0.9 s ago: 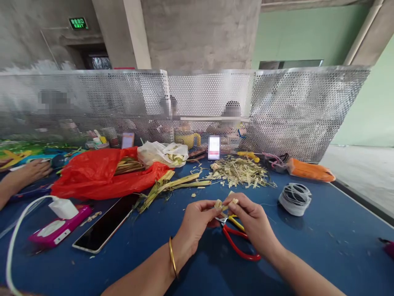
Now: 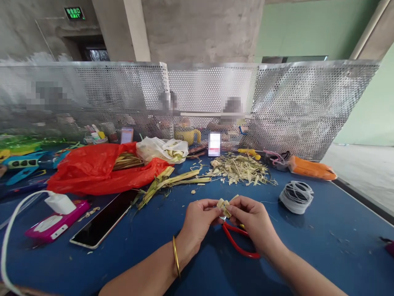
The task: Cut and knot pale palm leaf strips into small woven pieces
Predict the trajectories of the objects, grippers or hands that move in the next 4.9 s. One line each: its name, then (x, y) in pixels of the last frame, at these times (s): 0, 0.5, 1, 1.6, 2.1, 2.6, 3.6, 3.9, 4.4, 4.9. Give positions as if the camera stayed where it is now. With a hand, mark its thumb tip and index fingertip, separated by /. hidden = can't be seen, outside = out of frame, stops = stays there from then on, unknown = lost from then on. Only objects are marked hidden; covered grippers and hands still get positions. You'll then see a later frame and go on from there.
left hand: (227, 209)/(226, 204) (225, 211)/(228, 206) (223, 210)/(227, 206) (222, 209)/(227, 206) (223, 208)/(227, 204) (223, 210)/(228, 207) (223, 212)/(227, 210) (229, 213)/(230, 211) (223, 208)/(225, 203) (227, 209)/(225, 209)

